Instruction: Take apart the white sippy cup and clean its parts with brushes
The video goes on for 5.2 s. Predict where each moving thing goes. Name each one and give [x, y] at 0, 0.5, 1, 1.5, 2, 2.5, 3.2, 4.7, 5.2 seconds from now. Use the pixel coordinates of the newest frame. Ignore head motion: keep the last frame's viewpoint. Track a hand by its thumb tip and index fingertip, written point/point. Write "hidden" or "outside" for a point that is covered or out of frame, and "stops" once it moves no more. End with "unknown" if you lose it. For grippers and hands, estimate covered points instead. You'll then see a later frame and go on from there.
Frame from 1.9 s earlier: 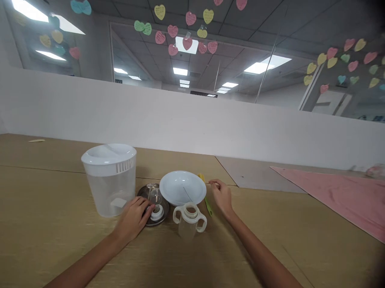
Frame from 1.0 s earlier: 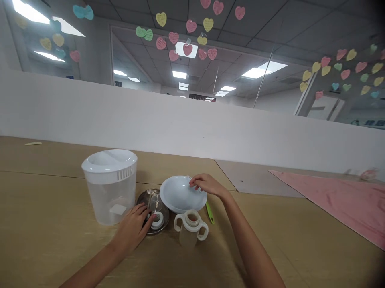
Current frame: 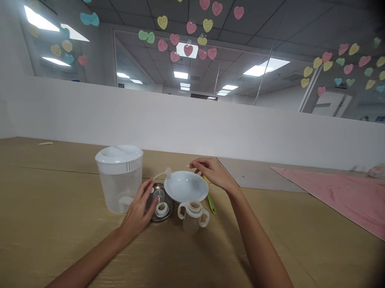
clear straw with silicone disc: [167, 172] [167, 183] [175, 185] [184, 174] [180, 186] [176, 195] [177, 194] stops
left hand: [155, 199]/[156, 183] [159, 205]/[160, 186] [159, 207]/[160, 187] [162, 209]/[167, 193] [172, 207]/[178, 198] [178, 211]/[182, 196] stops
right hand: [194, 164]/[190, 168] [172, 185]/[166, 180] [174, 194]/[169, 184] [178, 179]/[178, 168] [177, 192]/[178, 186] [183, 162]/[183, 180] [174, 173]/[187, 194] [170, 189]/[183, 200] [172, 191]/[183, 199]

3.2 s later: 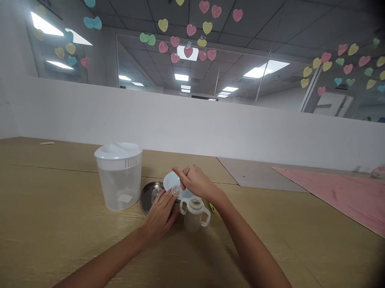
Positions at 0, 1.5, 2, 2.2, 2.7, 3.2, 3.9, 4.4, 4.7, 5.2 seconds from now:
thin wire straw brush: hidden hidden hidden hidden hidden hidden [189, 186] [199, 183] [197, 182] [202, 157]
clear straw with silicone disc: [176, 191] [177, 194] [177, 193] [177, 192] [176, 194] [175, 192] [182, 189] [183, 189] [185, 189] [181, 191]
right hand: [173, 168]/[186, 190] [168, 185]/[181, 195] [170, 187]/[181, 195] [170, 184]/[184, 191] [168, 187]/[182, 196] [177, 193]/[174, 193] [186, 176]/[182, 184] [197, 171]/[192, 180] [203, 168]/[195, 177] [231, 150]/[230, 157]

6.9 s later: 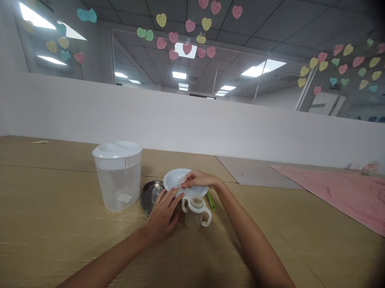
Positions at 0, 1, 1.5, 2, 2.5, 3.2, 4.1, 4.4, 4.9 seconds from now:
clear straw with silicone disc: [180, 188] [184, 168] [193, 186] [191, 200] stops
white screw collar with spout: hidden [161, 205] [162, 203] [161, 196] [172, 191] [173, 190] [180, 186] [181, 187] [188, 172]
left hand: [174, 210]/[184, 196] [185, 212]/[183, 215] [166, 201]/[171, 195] [158, 190]/[163, 189] [165, 199]/[167, 195] [169, 195]/[169, 202] [173, 193]/[168, 205] [170, 192]/[166, 203] [181, 210]/[178, 194]
right hand: [182, 188]/[183, 190] [187, 173]/[182, 177] [194, 194]/[191, 194] [190, 186]/[184, 184] unknown

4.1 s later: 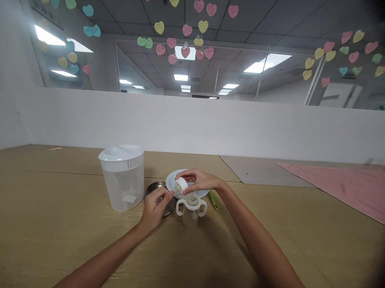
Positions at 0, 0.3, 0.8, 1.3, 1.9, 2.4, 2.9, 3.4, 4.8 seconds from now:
white screw collar with spout: [180, 186] [181, 186] [187, 172] [187, 166] [190, 196] [191, 196] [192, 198] [192, 199] [193, 203]
left hand: [173, 192]/[169, 204] [170, 191]/[167, 202] [182, 209]/[180, 193] [183, 210]/[182, 204] [184, 210]/[181, 212] [183, 211]/[180, 213] [184, 211]/[181, 213] [183, 211]/[181, 214] [187, 217]/[187, 201]
right hand: [185, 196]/[174, 182] [184, 195]/[175, 182] [186, 181]/[181, 169] [186, 172]/[184, 162] [191, 202]/[185, 192] [193, 205]/[189, 193] [188, 193]/[193, 189] [195, 192]/[190, 192] [187, 200]/[194, 195]

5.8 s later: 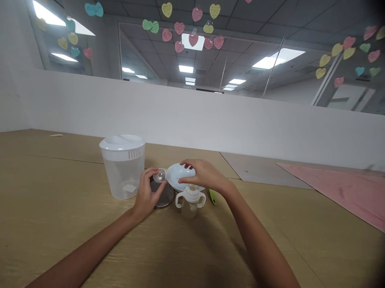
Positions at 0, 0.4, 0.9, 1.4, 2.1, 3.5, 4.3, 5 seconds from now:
clear dome cap: [159, 175] [173, 174] [188, 166] [196, 182] [190, 186] stops
left hand: [164, 182]/[159, 174] [174, 194]/[166, 177] [182, 205]/[180, 202] [183, 203]/[180, 204] [186, 204]/[179, 209] [187, 209]/[176, 209] [187, 208]/[181, 208] [186, 208]/[181, 209]
right hand: [179, 181]/[180, 167] [179, 184]/[176, 168] [190, 173]/[186, 160] [197, 195]/[184, 176] [188, 204]/[189, 190] [190, 203]/[185, 187] [180, 199]/[184, 186] [186, 200]/[183, 183]

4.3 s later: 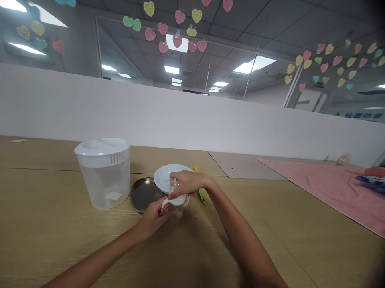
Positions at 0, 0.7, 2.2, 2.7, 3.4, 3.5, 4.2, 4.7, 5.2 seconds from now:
white screw collar with spout: [176, 196] [177, 196] [179, 197] [178, 198] [178, 197] [178, 197] [180, 197] [180, 193] [183, 170]
left hand: [176, 210]/[170, 211] [176, 210]/[170, 212] [176, 214]/[170, 215] [176, 211]/[166, 214] [177, 211]/[162, 212] [177, 211]/[162, 213] [177, 210]/[162, 212] [177, 211]/[163, 214] [170, 204]/[168, 220]
right hand: [169, 202]/[173, 188] [175, 202]/[171, 185] [166, 181]/[176, 189] [170, 203]/[174, 192] [172, 202]/[170, 192] [173, 202]/[169, 192] [171, 198]/[170, 190] [183, 184]/[179, 187] [186, 162]/[184, 160]

